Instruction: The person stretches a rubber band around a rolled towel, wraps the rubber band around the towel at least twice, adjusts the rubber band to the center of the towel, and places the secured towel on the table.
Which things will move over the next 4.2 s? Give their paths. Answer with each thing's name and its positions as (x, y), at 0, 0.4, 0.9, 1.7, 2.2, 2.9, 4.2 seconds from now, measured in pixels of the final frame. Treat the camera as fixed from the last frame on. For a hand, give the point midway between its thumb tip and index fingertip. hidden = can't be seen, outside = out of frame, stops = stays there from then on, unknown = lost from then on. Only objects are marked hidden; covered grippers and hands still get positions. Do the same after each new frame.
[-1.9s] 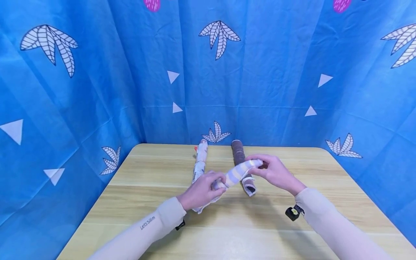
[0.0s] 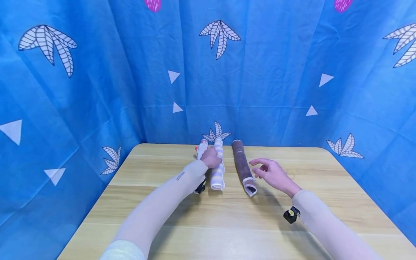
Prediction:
lavender striped rolled towel: (218, 165) (220, 164) (219, 162) (222, 167) (219, 155) stops
brown rolled towel: (242, 167) (242, 167) (242, 167) (242, 167) (246, 164) (248, 163) (254, 161)
left hand: (216, 158) (215, 158) (214, 157) (222, 149) (235, 149) (239, 150) (253, 142)
right hand: (249, 167) (250, 170) (250, 171) (259, 176) (265, 182) (278, 180) (289, 175)

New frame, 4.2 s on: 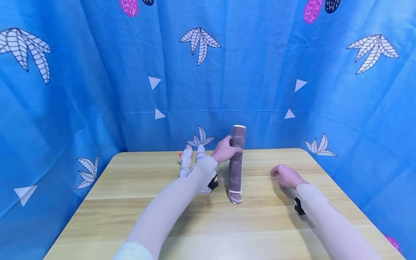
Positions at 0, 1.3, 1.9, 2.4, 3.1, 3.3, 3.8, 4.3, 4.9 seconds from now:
brown rolled towel: (236, 164) (226, 174) (223, 176) (221, 185) (219, 190) (217, 189) (216, 187) stops
thin yellow rubber band: (273, 177) (266, 176) (261, 178) (263, 183) (258, 194) (255, 194) (254, 193) (249, 188) (245, 186)
left hand: (237, 145) (238, 162) (230, 175) (228, 183) (224, 189) (222, 188) stops
right hand: (271, 176) (265, 178) (258, 177) (263, 186) (260, 197) (256, 196) (255, 195) (247, 186) (239, 182)

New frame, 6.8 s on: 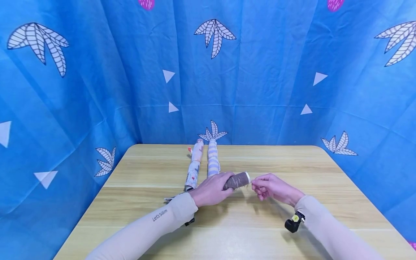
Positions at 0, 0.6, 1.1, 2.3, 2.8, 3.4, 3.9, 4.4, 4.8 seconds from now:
thin yellow rubber band: (251, 186) (257, 182) (254, 180) (246, 186) (243, 183) (241, 183) stops
left hand: (233, 184) (232, 179) (235, 181) (238, 190) (236, 187) (237, 183) stops
right hand: (250, 188) (250, 176) (247, 180) (237, 189) (233, 186) (233, 187) (234, 188) stops

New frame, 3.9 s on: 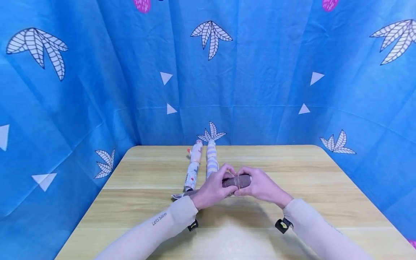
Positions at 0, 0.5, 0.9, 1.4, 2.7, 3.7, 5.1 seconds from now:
brown rolled towel: (226, 183) (226, 183) (229, 184) (229, 185) (227, 181) (225, 193) (228, 186)
right hand: (232, 188) (234, 187) (235, 187) (237, 192) (232, 182) (246, 167) (232, 188)

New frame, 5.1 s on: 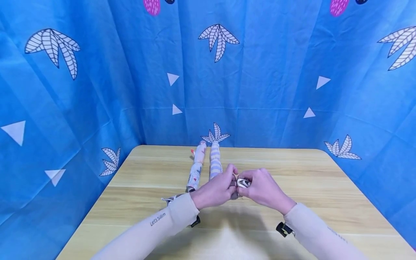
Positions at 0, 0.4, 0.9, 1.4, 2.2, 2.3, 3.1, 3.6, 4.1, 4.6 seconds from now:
brown rolled towel: (232, 188) (232, 191) (226, 189) (226, 181) (230, 188) (230, 187) (227, 187) (230, 191) (233, 183) (233, 184)
left hand: (235, 182) (236, 183) (235, 177) (237, 181) (237, 187) (236, 188) (233, 189) (239, 186) (239, 185) (235, 194)
right hand: (237, 190) (236, 192) (239, 175) (238, 177) (239, 179) (238, 179) (237, 180) (241, 178) stops

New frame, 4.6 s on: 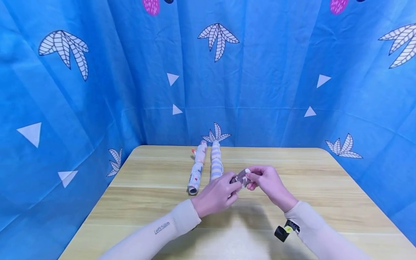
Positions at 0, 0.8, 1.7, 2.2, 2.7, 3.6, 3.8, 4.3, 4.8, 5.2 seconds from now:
brown rolled towel: (233, 182) (226, 186) (227, 187) (233, 187) (226, 191) (224, 187) (225, 187) (232, 193) (227, 187) (225, 187)
left hand: (235, 192) (233, 188) (236, 184) (237, 187) (236, 185) (234, 183) (235, 183) (236, 193) (231, 190) (232, 188)

